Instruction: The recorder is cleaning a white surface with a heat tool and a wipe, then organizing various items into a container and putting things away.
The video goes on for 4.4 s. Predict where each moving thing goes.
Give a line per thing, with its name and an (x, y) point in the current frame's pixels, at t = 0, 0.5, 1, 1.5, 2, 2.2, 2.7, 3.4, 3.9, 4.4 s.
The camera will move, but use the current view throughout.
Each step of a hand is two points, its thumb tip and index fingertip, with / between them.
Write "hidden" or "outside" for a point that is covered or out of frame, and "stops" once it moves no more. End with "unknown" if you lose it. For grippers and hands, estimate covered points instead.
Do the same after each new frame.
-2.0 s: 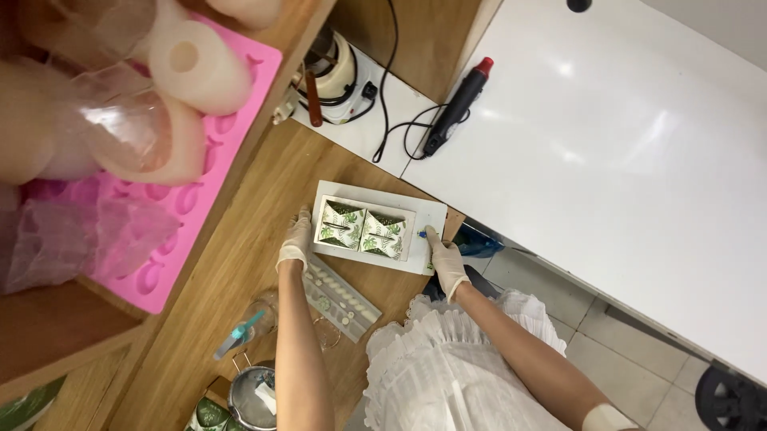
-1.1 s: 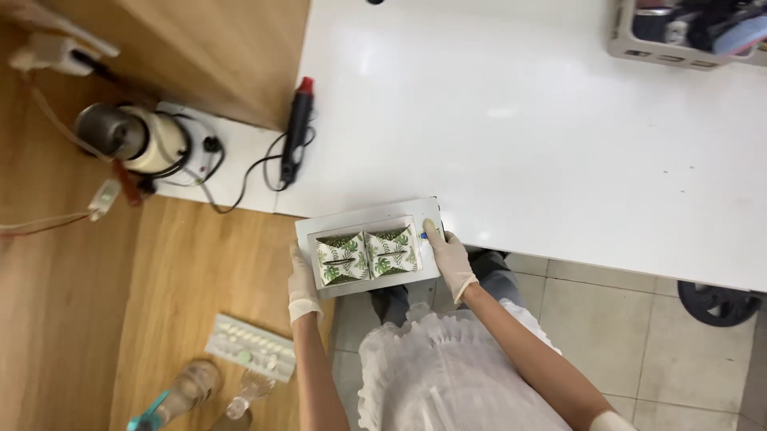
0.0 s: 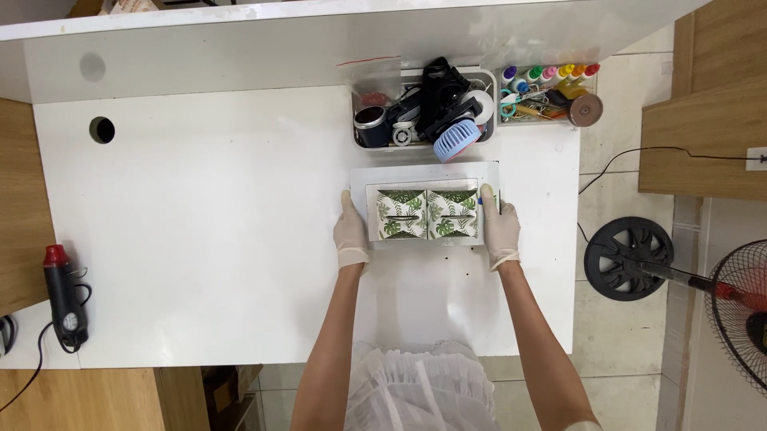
stack of white boxes topped with leaf-print gift boxes: (425, 208) (432, 188) (431, 184) (334, 258) stops
left hand: (344, 194)/(361, 207) (352, 178)/(369, 196) (350, 175)/(365, 190) (321, 204)/(331, 216) (199, 398)/(223, 391) outside outside outside outside outside
right hand: (484, 190)/(490, 207) (490, 172)/(484, 187) (490, 167)/(487, 180) (511, 166)/(510, 173) (332, 299)/(340, 285) (182, 411)/(181, 395) outside outside outside outside

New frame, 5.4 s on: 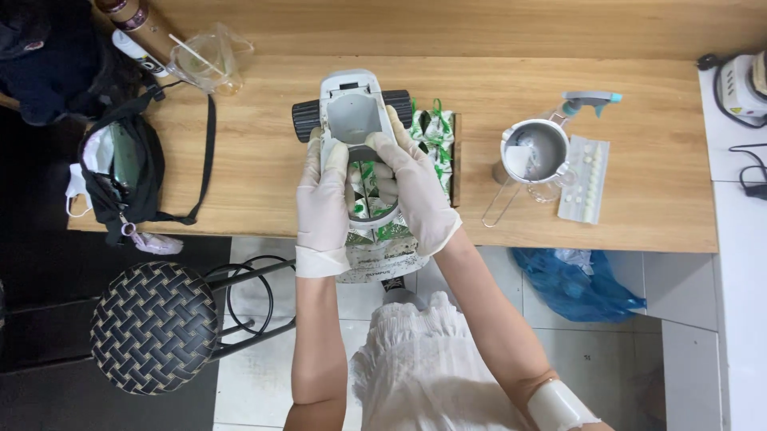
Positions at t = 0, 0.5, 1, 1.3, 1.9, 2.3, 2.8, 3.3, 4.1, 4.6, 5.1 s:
microscope stand with small leaf-print boxes on its base: (363, 174) (690, 249) outside outside outside outside outside outside outside outside outside
left hand: (340, 149)/(326, 127) (646, 199)/(592, 155) outside outside outside outside outside outside outside outside outside
right hand: (378, 142)/(381, 107) (699, 201)/(684, 172) outside outside outside outside outside outside outside outside outside

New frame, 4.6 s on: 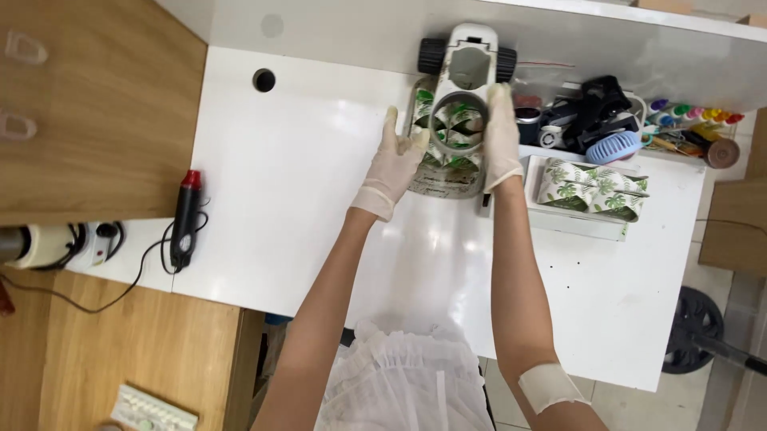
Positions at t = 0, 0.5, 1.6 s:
microscope stand with small leaf-print boxes on its base: (455, 120) (391, 189) hidden
left hand: (426, 137)/(389, 108) (276, 317)/(281, 297) outside
right hand: (501, 89)/(509, 79) (329, 258)/(326, 238) outside

